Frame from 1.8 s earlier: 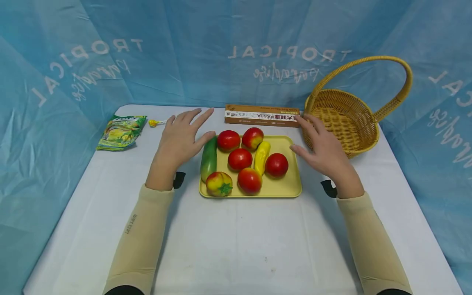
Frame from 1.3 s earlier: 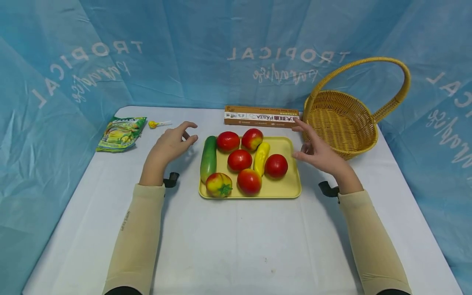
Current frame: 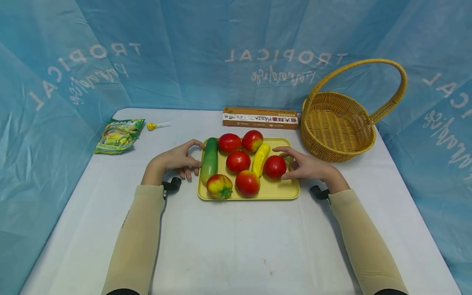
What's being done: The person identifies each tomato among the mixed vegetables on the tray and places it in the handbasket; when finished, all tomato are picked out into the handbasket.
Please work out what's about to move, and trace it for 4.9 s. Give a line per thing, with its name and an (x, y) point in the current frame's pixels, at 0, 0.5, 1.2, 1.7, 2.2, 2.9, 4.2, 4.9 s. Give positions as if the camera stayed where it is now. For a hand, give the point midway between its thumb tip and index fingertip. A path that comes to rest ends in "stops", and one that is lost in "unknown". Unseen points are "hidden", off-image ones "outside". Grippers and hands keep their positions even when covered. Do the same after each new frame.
red tomato: (274, 167) (274, 167) (275, 168) (275, 167) (284, 155) (310, 132) (319, 130) (334, 111)
right hand: (272, 163) (271, 165) (270, 167) (270, 166) (280, 154) (306, 131) (326, 118) (325, 118)

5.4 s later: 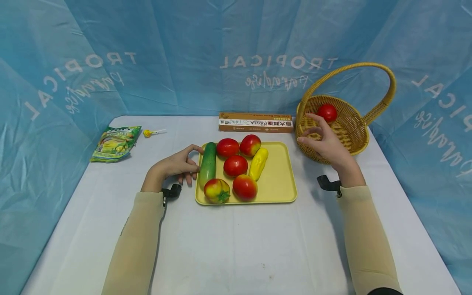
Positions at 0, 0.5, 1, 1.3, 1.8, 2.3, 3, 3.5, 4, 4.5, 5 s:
red and yellow tomato: (245, 188) (245, 188) (245, 188) (245, 188) (245, 188) (245, 188) (245, 187) (245, 187) (248, 179) (267, 154) (298, 133)
right hand: (296, 126) (261, 158) (247, 177) (245, 182) (242, 185) (241, 185) (241, 185) (241, 185) (244, 178) (264, 153) (295, 134)

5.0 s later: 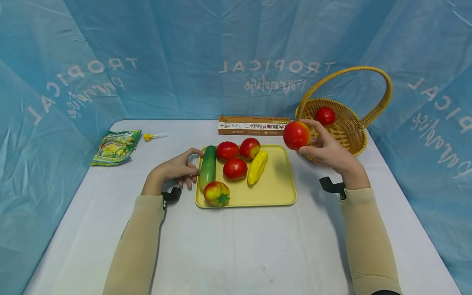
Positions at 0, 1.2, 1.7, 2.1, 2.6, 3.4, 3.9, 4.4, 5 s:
red and yellow tomato: (296, 135) (328, 124) (328, 123) (317, 127) (311, 126) stops
right hand: (294, 136) (324, 123) (324, 123) (324, 124) (322, 123) (272, 135) (233, 167) (217, 184) (214, 190)

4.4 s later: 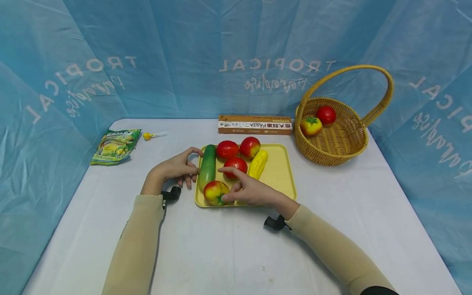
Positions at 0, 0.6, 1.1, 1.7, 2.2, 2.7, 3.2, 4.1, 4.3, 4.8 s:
red and yellow tomato: (216, 193) (216, 193) (217, 192) (216, 192) (216, 192) (217, 193) (217, 192) (254, 149) (272, 136) (309, 124)
right hand: (217, 183) (214, 190) (213, 190) (213, 191) (212, 192) (213, 192) (213, 191) (252, 148) (269, 136) (305, 123)

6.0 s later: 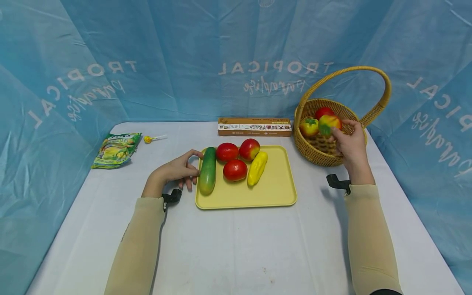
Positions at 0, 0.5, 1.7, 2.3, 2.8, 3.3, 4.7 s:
red and yellow tomato: (330, 125) (318, 144) stops
right hand: (332, 123) (332, 124) (280, 129) (241, 153) (232, 163) (231, 166) (231, 167)

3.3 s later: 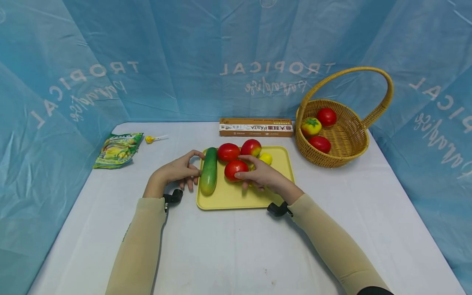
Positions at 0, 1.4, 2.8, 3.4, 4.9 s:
red tomato: (236, 170) (235, 170) (290, 128) (322, 121) (337, 125)
right hand: (232, 166) (232, 168) (289, 127) (319, 121) (335, 124)

